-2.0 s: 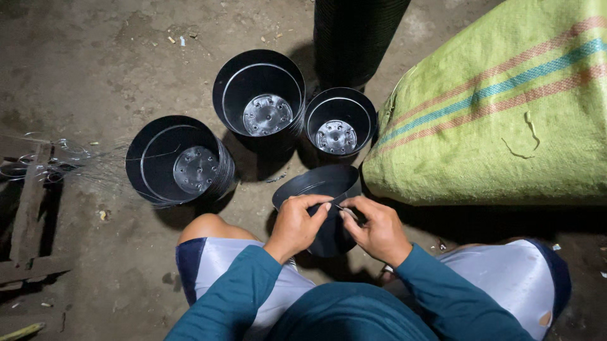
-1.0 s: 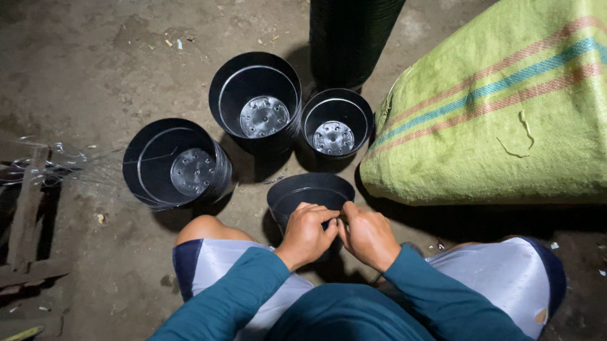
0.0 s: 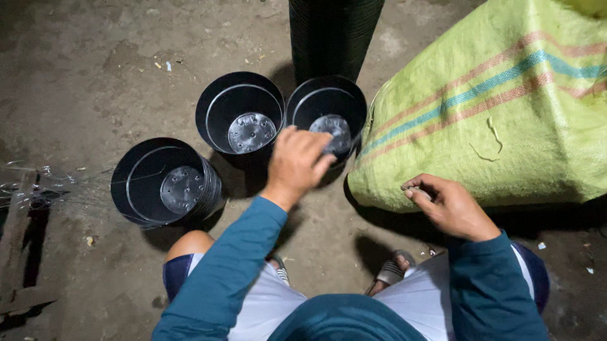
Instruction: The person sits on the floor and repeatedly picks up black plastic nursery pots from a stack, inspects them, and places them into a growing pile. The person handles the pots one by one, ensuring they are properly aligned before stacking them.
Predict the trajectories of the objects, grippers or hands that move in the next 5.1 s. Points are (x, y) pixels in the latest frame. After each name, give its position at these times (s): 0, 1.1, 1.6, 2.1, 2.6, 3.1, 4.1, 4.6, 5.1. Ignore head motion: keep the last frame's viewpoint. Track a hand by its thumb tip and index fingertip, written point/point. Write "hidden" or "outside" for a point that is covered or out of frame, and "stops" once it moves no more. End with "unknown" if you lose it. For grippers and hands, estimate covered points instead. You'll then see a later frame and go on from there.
black plastic nursery pot: (326, 118) (298, 129) stops
black plastic nursery pot: (241, 114) (233, 114) (283, 146) (321, 203) (313, 207) (303, 197) (341, 173) (350, 196) (313, 221)
small metal trimming blade: (412, 191) (388, 196) (401, 181) (349, 207) (344, 209) (339, 217) (412, 171) (416, 155) (337, 213)
left hand: (332, 158)/(328, 137) (263, 142)/(258, 147) (292, 160)/(289, 149) (330, 205)/(332, 194) (327, 208)/(329, 198) (331, 218)/(332, 209) (329, 239)/(339, 225) (319, 253)/(325, 248) (312, 211)/(316, 205)
right hand: (410, 195)/(408, 192) (384, 200)/(382, 196) (390, 179)/(392, 169) (345, 210)/(348, 198) (339, 214)/(341, 202) (333, 216)/(343, 214) (394, 179)/(405, 181) (396, 161)/(404, 169) (335, 215)/(336, 206)

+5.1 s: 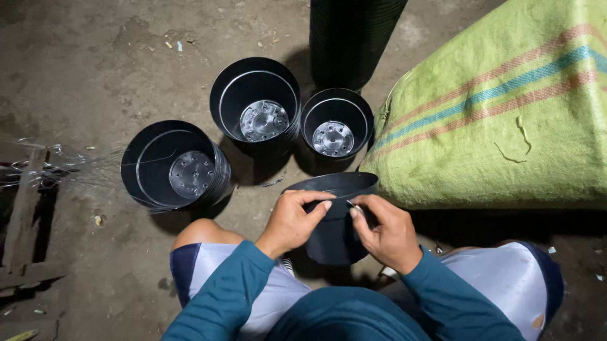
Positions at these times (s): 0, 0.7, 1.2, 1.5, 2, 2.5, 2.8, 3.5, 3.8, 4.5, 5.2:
black plastic nursery pot: (333, 215) (328, 215) (320, 219) (324, 218) (339, 199) (367, 205) (374, 218) (325, 215) (323, 218) (310, 223) (377, 126)
small metal trimming blade: (356, 207) (352, 213) (350, 224) (363, 225) (407, 187) (418, 158) (412, 160) (353, 216) (346, 218) (343, 227) (439, 187)
left hand: (329, 204)/(333, 199) (332, 208)/(334, 202) (342, 225)/(344, 218) (342, 228)/(342, 221) (371, 244)/(373, 234) (330, 265)/(340, 248) (330, 267)/(339, 256) (329, 213)/(330, 206) (330, 214)/(331, 206) (334, 228)/(336, 219) (356, 174)/(368, 161)
right hand: (353, 210)/(355, 201) (349, 218)/(350, 208) (345, 225)/(356, 220) (358, 233)/(360, 222) (393, 190)/(401, 196) (405, 168)/(407, 167) (399, 171)/(399, 169) (347, 217)/(348, 206) (342, 221)/(344, 211) (338, 229)/(346, 222) (430, 187)/(428, 183)

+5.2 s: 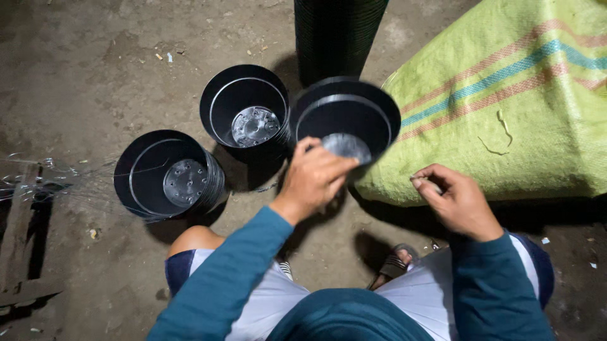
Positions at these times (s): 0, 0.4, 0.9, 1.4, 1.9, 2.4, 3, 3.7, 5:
black plastic nursery pot: (344, 126) (320, 126) stops
black plastic nursery pot: (245, 107) (245, 107) (238, 109) (276, 115) (326, 194) (320, 195) (317, 183) (345, 167) (307, 207)
small metal trimming blade: (426, 184) (408, 189) (392, 192) (398, 183) (358, 197) (353, 200) (356, 212) (419, 171) (341, 215)
left hand: (344, 174)/(354, 161) (285, 136)/(275, 121) (269, 135)/(266, 138) (294, 143)/(290, 133) (334, 197)/(333, 186) (333, 202)/(334, 191) (331, 214)/(335, 206) (325, 235)/(334, 222) (321, 211)/(322, 203)
right hand: (417, 184)/(415, 180) (400, 191)/(401, 187) (385, 194)/(385, 188) (388, 184)/(390, 175) (351, 199)/(354, 187) (348, 205)/(350, 194) (353, 220)/(354, 210) (398, 181)/(409, 180) (334, 217)/(336, 207)

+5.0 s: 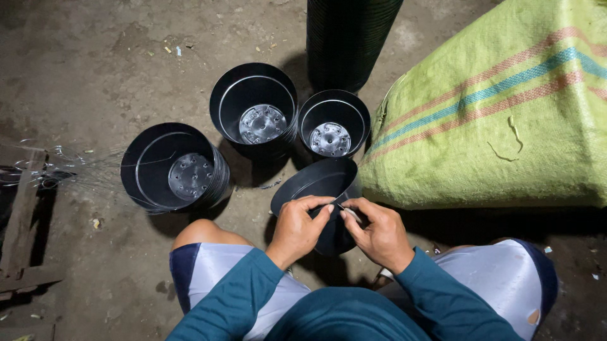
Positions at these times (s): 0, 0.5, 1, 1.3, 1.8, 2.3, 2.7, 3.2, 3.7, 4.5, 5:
black plastic nursery pot: (319, 203) (310, 198) (312, 203) (324, 194) (337, 189) (379, 216) (372, 213) (336, 218) (328, 237) (320, 207) (317, 212)
small metal trimming blade: (350, 213) (345, 218) (347, 221) (363, 223) (395, 196) (407, 158) (403, 156) (415, 160) (390, 186) (352, 225) (348, 225)
left hand: (331, 208)/(331, 201) (334, 217)/(338, 206) (338, 222)/(341, 212) (341, 230)/(347, 219) (367, 241)/(373, 226) (347, 277)/(354, 264) (345, 271)/(353, 264) (337, 249)/(339, 242) (335, 247)/(338, 240) (331, 223)/(332, 213) (332, 224)/(334, 215)
right hand: (343, 214)/(346, 205) (342, 218)/(349, 212) (341, 222)/(348, 216) (361, 231)/(359, 220) (386, 197)/(391, 199) (395, 166)/(397, 164) (389, 159)/(386, 152) (414, 159)/(413, 157) (385, 189)/(384, 178) (349, 227)/(350, 218) (345, 228)/(347, 219)

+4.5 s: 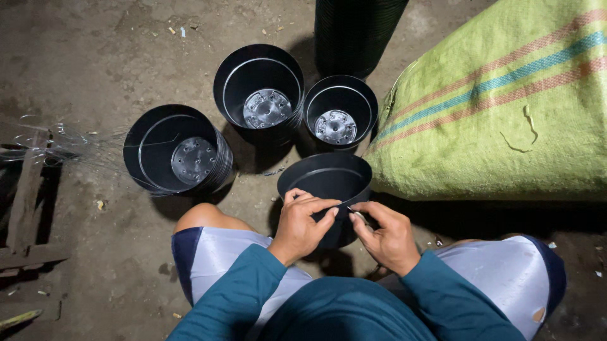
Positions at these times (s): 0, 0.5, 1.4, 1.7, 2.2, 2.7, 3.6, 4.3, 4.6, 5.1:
black plastic nursery pot: (324, 196) (322, 201) (343, 187) (363, 106) (345, 107) stops
black plastic nursery pot: (259, 88) (259, 88) (259, 88) (259, 88) (259, 88) (248, 70) (341, 198) (332, 189) (331, 190) (343, 159)
small metal trimming blade: (357, 215) (353, 215) (408, 224) (436, 197) (404, 199) (400, 197) (366, 197) (361, 203) (364, 201) (403, 189)
left hand: (335, 212)/(337, 203) (337, 214)/(338, 205) (347, 211)/(351, 205) (360, 158)/(367, 145) (284, 125)/(281, 127) (278, 104)/(275, 104) (346, 193)/(348, 185) (349, 201)/(351, 193) (352, 205)/(353, 197) (371, 209)/(377, 195)
right hand: (354, 217)/(355, 208) (350, 218)/(352, 209) (403, 229)/(398, 221) (426, 197)/(425, 190) (396, 203)/(400, 195) (392, 202)/(395, 194) (362, 198)/(366, 188) (359, 208)/(363, 197) (358, 209)/(364, 198) (391, 191)/(395, 196)

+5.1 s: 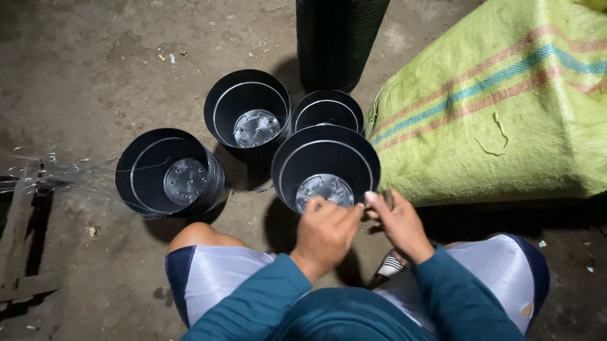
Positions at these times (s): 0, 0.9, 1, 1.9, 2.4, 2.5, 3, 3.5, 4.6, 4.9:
black plastic nursery pot: (325, 173) (336, 198) (327, 215) (313, 210) (303, 201) (302, 203) (319, 209) (313, 195) (340, 209) (318, 221)
small metal trimming blade: (388, 199) (416, 164) (396, 177) (340, 215) (339, 220) (339, 220) (362, 228) (406, 193) (409, 154) (348, 206)
left hand: (355, 220)/(360, 205) (334, 222)/(336, 213) (330, 210)/(332, 203) (325, 213)/(327, 205) (332, 222)/(336, 212) (334, 223)/(337, 213) (340, 238)/(347, 225) (349, 232)/(355, 216) (334, 238)/(335, 233) (323, 215)/(322, 210)
right hand: (376, 201)/(381, 206) (405, 166)/(412, 173) (390, 178)/(391, 177) (337, 218)/(340, 209) (336, 223)/(342, 215) (335, 221)/(343, 216) (357, 237)/(358, 227) (388, 193)/(393, 200) (395, 149)/(408, 163) (347, 211)/(346, 203)

